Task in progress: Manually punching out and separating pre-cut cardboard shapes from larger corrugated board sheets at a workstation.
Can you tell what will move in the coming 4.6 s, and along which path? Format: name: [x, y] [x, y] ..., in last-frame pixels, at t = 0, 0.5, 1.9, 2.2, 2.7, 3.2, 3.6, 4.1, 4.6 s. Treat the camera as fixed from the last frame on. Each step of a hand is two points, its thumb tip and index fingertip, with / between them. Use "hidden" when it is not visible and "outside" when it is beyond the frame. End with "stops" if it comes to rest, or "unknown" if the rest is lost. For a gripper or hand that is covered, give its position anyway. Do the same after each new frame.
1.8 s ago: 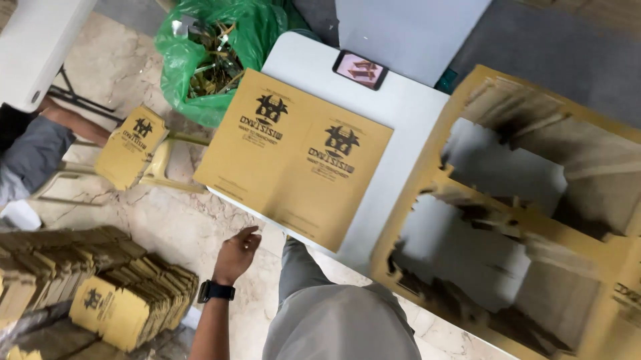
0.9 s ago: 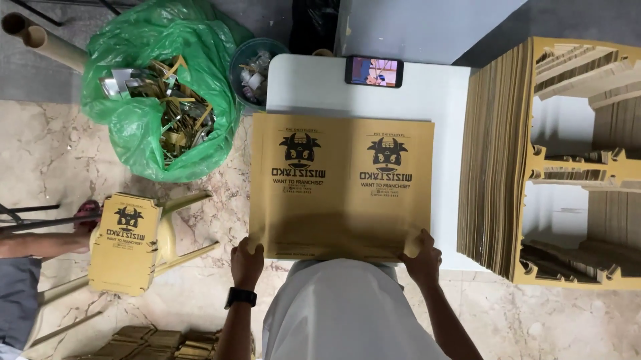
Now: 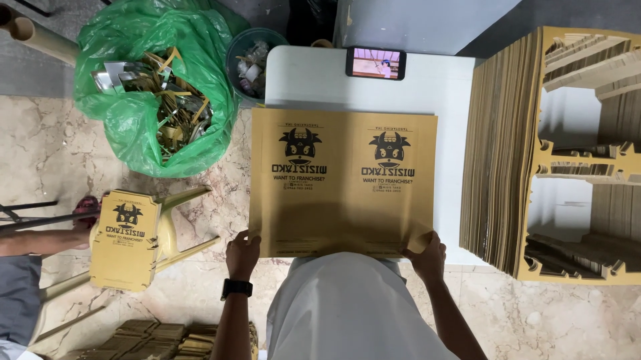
left hand: [258, 238]/[250, 234] [259, 237]/[250, 232] [258, 234]/[252, 227] [257, 232]/[252, 227] [256, 233]/[249, 226] [263, 232]/[255, 224] [264, 231]/[256, 225] [260, 230]/[261, 227] [265, 229]/[254, 223]

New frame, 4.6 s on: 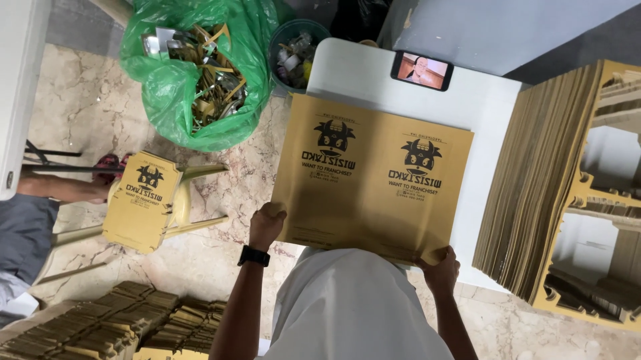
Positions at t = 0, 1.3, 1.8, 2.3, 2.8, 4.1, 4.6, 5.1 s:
left hand: [284, 212]/[274, 205] [281, 206]/[270, 203] [282, 207]/[271, 204] [280, 206]/[273, 208] [281, 208]/[281, 201] [274, 201]/[273, 203] [281, 207]/[279, 201] [319, 227]/[311, 207]

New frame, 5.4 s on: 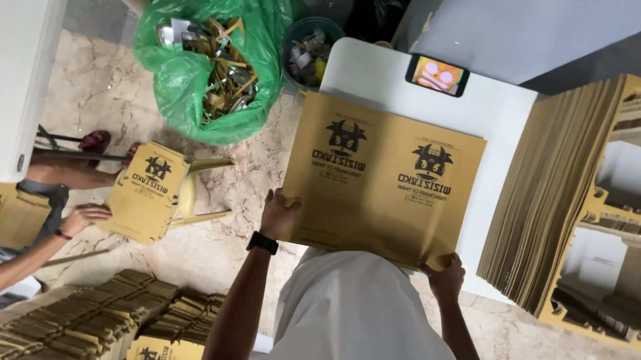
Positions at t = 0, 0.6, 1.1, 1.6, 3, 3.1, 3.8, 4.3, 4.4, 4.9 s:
bunch of printed die-cut cardboard sheets: [380, 182] [378, 185] [378, 186] [374, 187] [383, 218] [383, 232] [388, 211] [367, 192] [365, 188] [354, 193]
left hand: [297, 210]/[295, 201] [300, 200]/[286, 197] [298, 195]/[282, 187] [302, 175]/[293, 171] [273, 211]/[270, 200] [273, 209]/[269, 197] [284, 206]/[269, 193] [289, 180]/[267, 174] [284, 185]/[258, 179] [363, 266]/[363, 268]
right hand: [418, 264]/[451, 254] [418, 263]/[453, 255] [417, 262]/[453, 255] [424, 261]/[451, 256] [494, 254]/[506, 239] [491, 252]/[493, 237] [477, 250]/[497, 237] [433, 202]/[440, 203] [428, 202]/[438, 202] [420, 217]/[434, 214]

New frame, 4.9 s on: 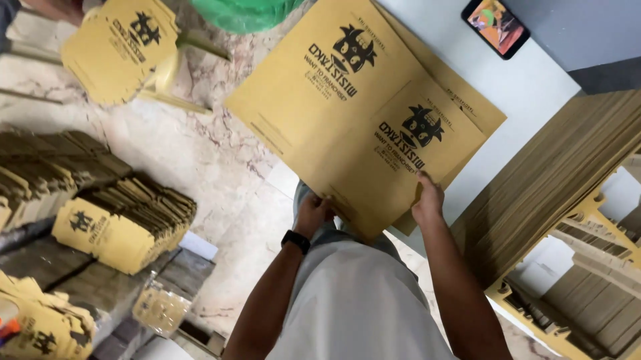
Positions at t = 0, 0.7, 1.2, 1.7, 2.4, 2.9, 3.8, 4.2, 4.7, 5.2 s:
bunch of printed die-cut cardboard sheets: [356, 118] [352, 109] [346, 105] [359, 107] [365, 114] [381, 123] [371, 116] [378, 121] [367, 120] [354, 123]
left hand: [335, 195]/[333, 199] [331, 194]/[322, 199] [331, 199]/[324, 208] [335, 197]/[329, 212] [360, 226]/[407, 199] [361, 228]/[406, 196] [367, 223]/[407, 198] [369, 230]/[408, 199] [390, 198]/[414, 157] [400, 198]/[414, 148]
right hand: [412, 166]/[425, 171] [339, 202]/[349, 206] [342, 194]/[346, 199] [344, 190]/[350, 197] [370, 235]/[345, 231] [367, 230]/[352, 233] [345, 221]/[344, 228] [370, 227]/[358, 237] [398, 203]/[404, 209] [389, 204]/[390, 209]

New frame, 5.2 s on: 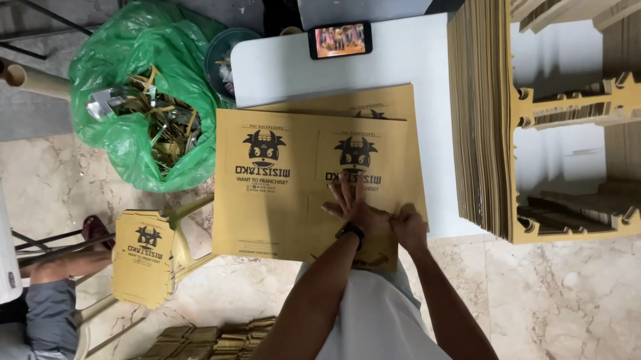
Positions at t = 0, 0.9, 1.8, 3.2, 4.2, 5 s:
bunch of printed die-cut cardboard sheets: [309, 190] [308, 188] [311, 184] [307, 184] [309, 182] [311, 175]
left hand: [385, 216]/[361, 173] [389, 226]/[364, 176] [397, 241]/[373, 190] [380, 159]/[351, 124] [381, 152]/[348, 120] [383, 183]/[368, 134]
right hand: [390, 219]/[397, 221] [393, 243]/[394, 238] [387, 255]/[395, 268] [393, 153]/[396, 160] [389, 124]/[403, 126] [379, 145]/[387, 143]

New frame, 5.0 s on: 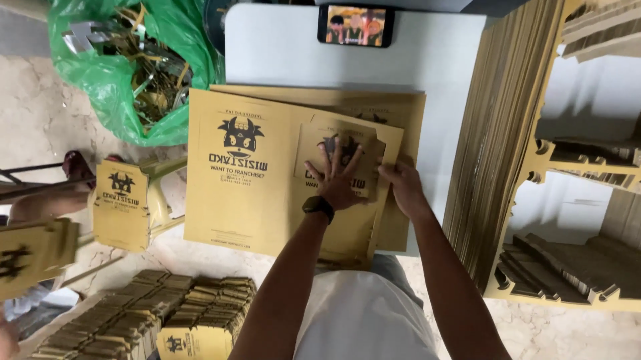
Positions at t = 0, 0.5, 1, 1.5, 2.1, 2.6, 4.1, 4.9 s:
bunch of printed die-cut cardboard sheets: [290, 178] [285, 178] [290, 181] [276, 183] [280, 184] [285, 180] [270, 189] [283, 176]
left hand: [365, 199]/[360, 145] [365, 210]/[356, 159] [363, 206]/[361, 150] [317, 146]/[303, 118] [307, 135]/[308, 121] [280, 177]/[274, 177] [261, 205]/[245, 200] [277, 159]/[265, 129]
right hand: [368, 164]/[379, 158] [388, 165]/[381, 188] [389, 167]/[374, 179] [360, 181]/[366, 173] [375, 192]/[389, 186] [306, 192]/[309, 202] [290, 195]/[299, 211] [288, 196]/[298, 199]

